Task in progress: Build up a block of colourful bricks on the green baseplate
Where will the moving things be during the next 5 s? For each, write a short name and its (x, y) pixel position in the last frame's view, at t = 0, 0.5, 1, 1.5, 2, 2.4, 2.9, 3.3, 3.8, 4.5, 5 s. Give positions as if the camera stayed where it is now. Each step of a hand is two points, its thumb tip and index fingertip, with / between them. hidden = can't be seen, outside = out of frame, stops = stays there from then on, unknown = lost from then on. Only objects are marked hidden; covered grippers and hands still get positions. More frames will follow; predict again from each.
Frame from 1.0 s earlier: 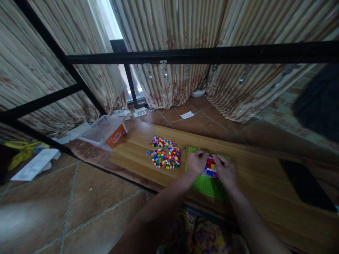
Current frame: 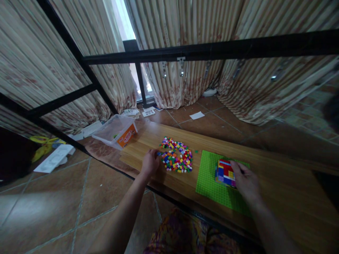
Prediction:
small purple brick: hidden hidden hidden (182, 168) (190, 181) (192, 195) (188, 184) (186, 177) (187, 179) (181, 177) (172, 173)
left hand: (159, 156)/(159, 152) (162, 145)/(168, 142) (167, 149)/(171, 147) (188, 171)/(188, 168) (192, 180)/(191, 179) (194, 190)/(191, 193) (192, 184)/(197, 183) (188, 180)/(186, 176) (188, 179)/(188, 178) (184, 178)/(184, 178) (178, 177)/(174, 175)
right hand: (232, 162)/(228, 164) (231, 162)/(228, 164) (231, 162)/(229, 160) (188, 166)/(186, 170) (196, 177)/(192, 181) (192, 188)/(191, 193) unknown

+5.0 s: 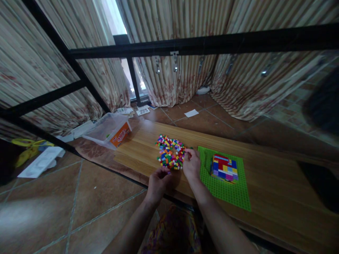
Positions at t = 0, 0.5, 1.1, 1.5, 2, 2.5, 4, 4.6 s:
orange brick: hidden hidden (175, 154) (232, 174) (247, 175) (223, 163) hidden hidden
left hand: (174, 175)/(170, 173) (171, 171)/(171, 166) (169, 170)/(171, 165) (170, 169)/(171, 166) (170, 169)/(170, 165) (171, 169)/(171, 165) (212, 173)/(219, 160) (198, 181)/(205, 174)
right hand: (188, 153)/(184, 151) (179, 154)/(176, 151) (178, 155)/(175, 155) (237, 173)/(233, 169) (252, 175)/(247, 171) (225, 165)/(221, 162) (220, 165)/(213, 161) (217, 169)/(212, 162)

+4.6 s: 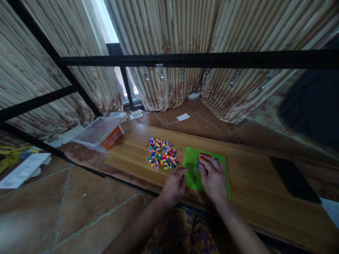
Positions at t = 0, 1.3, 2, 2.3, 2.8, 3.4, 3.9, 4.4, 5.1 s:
yellow brick: hidden hidden hidden (166, 143) (217, 158) (212, 157) hidden hidden (212, 159)
left hand: (185, 178)/(191, 171) (157, 134)/(160, 134) (156, 135)/(161, 139) (156, 136)/(161, 140) (190, 150)/(195, 147) (209, 154)/(213, 158) (212, 155)/(213, 159) (210, 155)/(213, 158) (186, 157)/(188, 155)
right hand: (201, 165)/(197, 160) (159, 145)/(157, 145) (161, 144)/(159, 146) (171, 142)/(166, 143) (223, 159)/(219, 159) (216, 161)/(212, 161) (216, 160)/(213, 160) (215, 161)/(212, 161) (233, 180)/(227, 176)

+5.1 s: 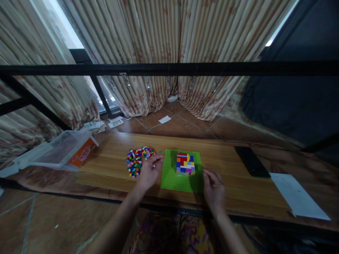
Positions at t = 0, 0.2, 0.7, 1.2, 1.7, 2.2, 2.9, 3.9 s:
left hand: (163, 161)/(165, 159) (138, 177)/(139, 173) (142, 182)/(130, 167) (132, 182)/(130, 175) (129, 175)/(132, 173) (127, 165)/(130, 163) (177, 169)/(178, 173) (179, 173)/(183, 161)
right hand: (205, 175)/(202, 171) (200, 178)/(198, 174) (163, 171)/(158, 167) (155, 166)/(152, 163) (146, 170)/(142, 169) (158, 180)/(153, 179) (177, 175)/(176, 170) (185, 163)/(182, 158)

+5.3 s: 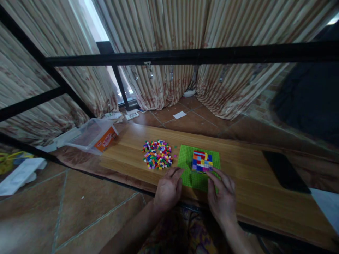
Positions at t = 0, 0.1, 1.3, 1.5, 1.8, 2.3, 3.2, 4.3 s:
left hand: (180, 179)/(185, 170) (168, 180)/(173, 175) (153, 165)/(154, 161) (156, 159)/(158, 153) (158, 157)/(160, 156) (158, 158)/(160, 157) unknown
right hand: (210, 180)/(205, 172) (202, 185)/(197, 178) (187, 195)/(181, 190) (187, 195)/(181, 190) (186, 195)/(181, 190) (187, 195)/(181, 190) (186, 195)/(181, 190) (185, 181)/(183, 179)

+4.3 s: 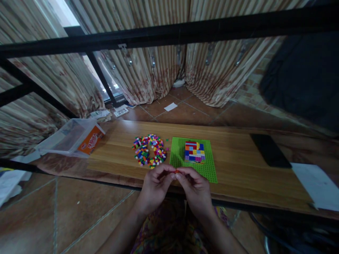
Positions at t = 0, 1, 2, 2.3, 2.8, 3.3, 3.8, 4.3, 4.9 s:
small orange brick: (176, 171) (209, 150) (199, 144) (199, 143) (199, 144) (199, 143) (199, 143) (198, 144) (196, 144)
pink brick: hidden (169, 174) (163, 171) (163, 171) (165, 170) (167, 171) (171, 172) (177, 173) (176, 172)
left hand: (176, 175)/(176, 173) (171, 173)/(170, 173) (164, 173)/(164, 172) (165, 173)/(164, 172) (167, 171)/(167, 171) (169, 172)/(167, 169) (174, 172)/(171, 168) (179, 173)/(177, 169) (178, 172)/(176, 169)
right hand: (177, 174)/(175, 172) (209, 151)/(207, 151) (202, 143)/(198, 144) (201, 144)/(198, 144) (201, 143)/(198, 145) (200, 144)/(198, 145) (201, 143)/(199, 143) (200, 144)/(198, 143) (196, 143)/(194, 145)

